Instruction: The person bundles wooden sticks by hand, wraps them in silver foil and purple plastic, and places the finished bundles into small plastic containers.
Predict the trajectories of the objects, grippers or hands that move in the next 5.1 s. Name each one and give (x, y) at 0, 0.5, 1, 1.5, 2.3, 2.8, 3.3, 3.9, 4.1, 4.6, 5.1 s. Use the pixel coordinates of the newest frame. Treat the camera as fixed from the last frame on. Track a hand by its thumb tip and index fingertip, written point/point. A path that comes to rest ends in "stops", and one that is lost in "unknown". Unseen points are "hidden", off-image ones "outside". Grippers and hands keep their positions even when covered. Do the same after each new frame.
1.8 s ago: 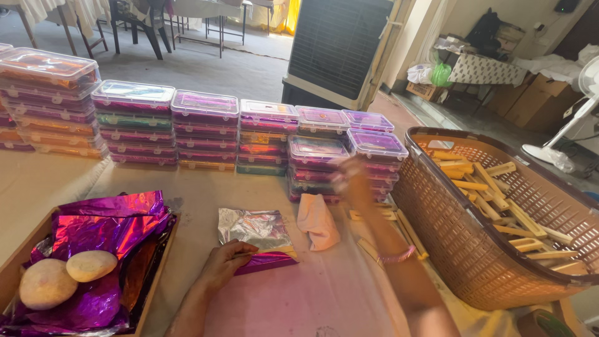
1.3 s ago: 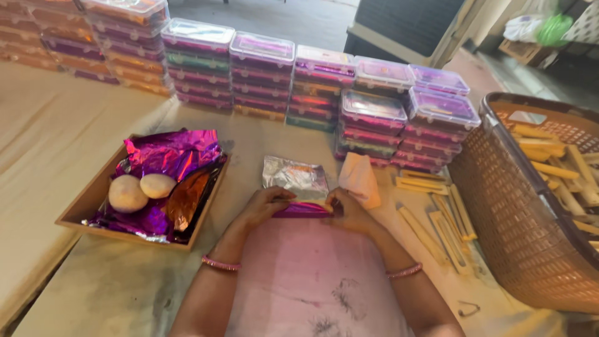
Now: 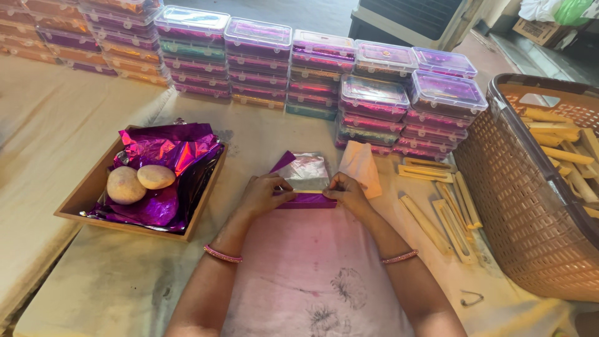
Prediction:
left hand: (292, 194)/(288, 189) (291, 192)/(288, 188) (291, 193)/(288, 188) (292, 183)/(287, 182) (293, 207)/(290, 193) (293, 205)/(289, 189) (297, 212)/(295, 175) (297, 203)/(292, 187) (290, 191)/(291, 188) (288, 189)/(287, 187) (283, 188)/(253, 150)
right hand: (326, 192)/(332, 189) (325, 188)/(331, 186) (303, 212)/(307, 195) (310, 202)/(307, 191) (322, 174)/(310, 177) (307, 200)/(301, 187) (305, 198)/(298, 187) (311, 173)/(309, 168) (313, 179)/(319, 171) (313, 178)/(317, 171) (314, 185)/(316, 171)

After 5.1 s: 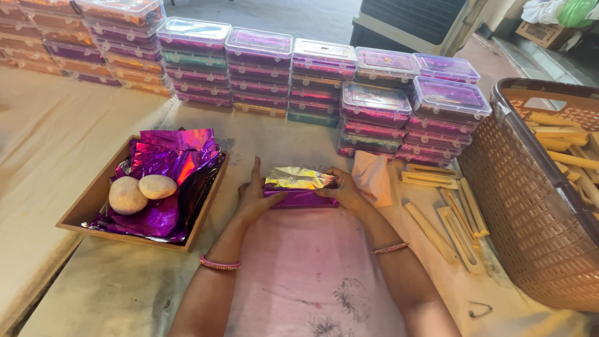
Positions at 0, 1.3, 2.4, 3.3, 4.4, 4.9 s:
left hand: (285, 197)/(255, 159) (278, 199)/(282, 187) (292, 203)/(292, 190) (290, 195)/(288, 191) (287, 192)/(285, 191) (292, 200)/(285, 182)
right hand: (316, 193)/(319, 179) (310, 206)/(306, 191) (325, 192)/(320, 176) (315, 199)/(316, 192) (312, 207)/(309, 192) (315, 202)/(312, 189)

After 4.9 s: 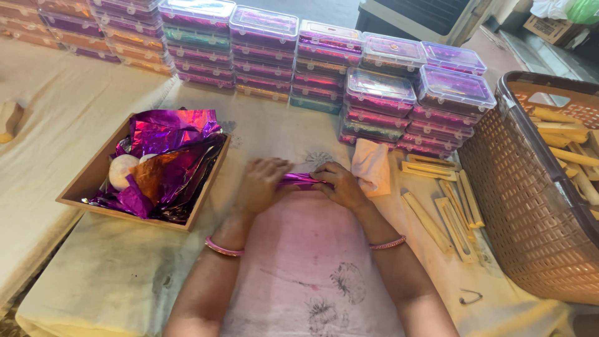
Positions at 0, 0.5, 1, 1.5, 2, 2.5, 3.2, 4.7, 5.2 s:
purple and silver foil-wrapped stick bundle: (299, 180) (304, 181) (305, 180) (302, 178) (301, 190) (300, 188) (327, 189) hidden hidden
left hand: (293, 186)/(287, 167) (298, 184)/(294, 163) (297, 188)/(295, 163) (294, 183)/(296, 176) (295, 182)/(295, 178) (295, 187)/(288, 183) (310, 193)/(313, 189) unknown
right hand: (315, 188)/(313, 175) (315, 189)/(313, 174) (316, 182)/(314, 162) (316, 183)/(309, 178) (314, 187)/(310, 181) (310, 195)/(310, 182) (361, 201)/(361, 194) outside outside

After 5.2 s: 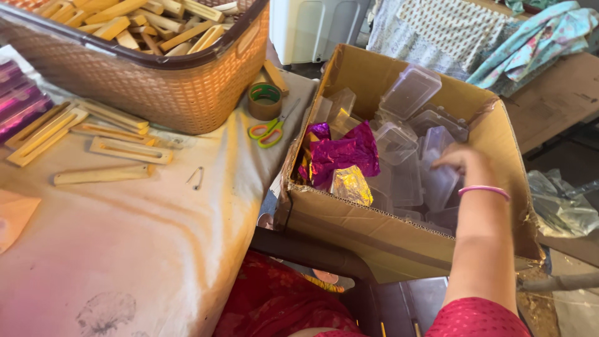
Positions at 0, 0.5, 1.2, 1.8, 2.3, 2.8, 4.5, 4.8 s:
clear plastic container: (438, 168) (287, 71) outside outside outside outside (464, 188) hidden
right hand: (432, 168)/(444, 162) (348, 89)/(350, 39) outside outside outside outside (342, 108)/(335, 103) (365, 25)/outside

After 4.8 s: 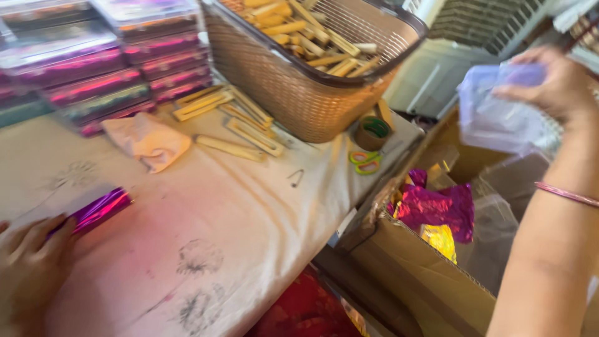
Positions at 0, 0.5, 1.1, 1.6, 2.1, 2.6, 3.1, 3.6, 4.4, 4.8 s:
purple and silver foil-wrapped stick bundle: (95, 212) (113, 226) (112, 226) (121, 209) (59, 213) (53, 202) (68, 196) (78, 200) (65, 203) (55, 205)
clear plastic container: (502, 108) (110, 133) (51, 199) (77, 186) (78, 195) (79, 197) (92, 189) (95, 193) (91, 191) (76, 188)
left hand: (76, 232)/(74, 221) (98, 243)/(100, 231) (105, 240)/(103, 226) (109, 229)/(110, 217) (65, 223)/(64, 206) (73, 223)/(31, 214) (55, 235)/(15, 217) (59, 234)/(1, 212) (58, 238)/(21, 225) (54, 233)/(35, 222)
right hand: (499, 94)/(521, 73) (147, 143)/(97, 112) (113, 201)/(94, 184) (103, 155)/(117, 145) (91, 207)/(68, 184) (102, 194)/(88, 187) (111, 183)/(99, 170) (119, 185)/(107, 175) (107, 184)/(96, 175) (95, 189)/(83, 183)

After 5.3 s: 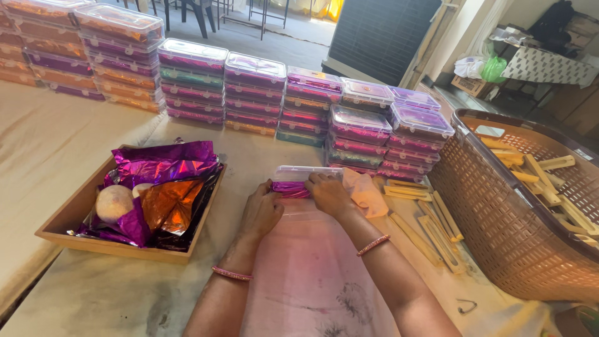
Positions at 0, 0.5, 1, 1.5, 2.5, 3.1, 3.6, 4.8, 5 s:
clear plastic container: (308, 189) (306, 191) (290, 192) (274, 185) stops
slotted wooden stick: hidden hidden hidden (402, 202) (419, 201) stops
left hand: (276, 202)/(279, 192) (280, 199)/(281, 189) (290, 210)/(274, 202) (286, 209)/(257, 187) (398, 220)/(408, 207) (342, 290)/(337, 261) (342, 292)/(336, 263) (562, 259)/(561, 254) (568, 264)/(562, 256)
right hand: (314, 192)/(309, 187) (311, 204)/(312, 199) (420, 201)/(430, 196) (397, 221)/(407, 216) (593, 227)/(594, 233) (575, 227)/(573, 238) outside (597, 328)/outside outside

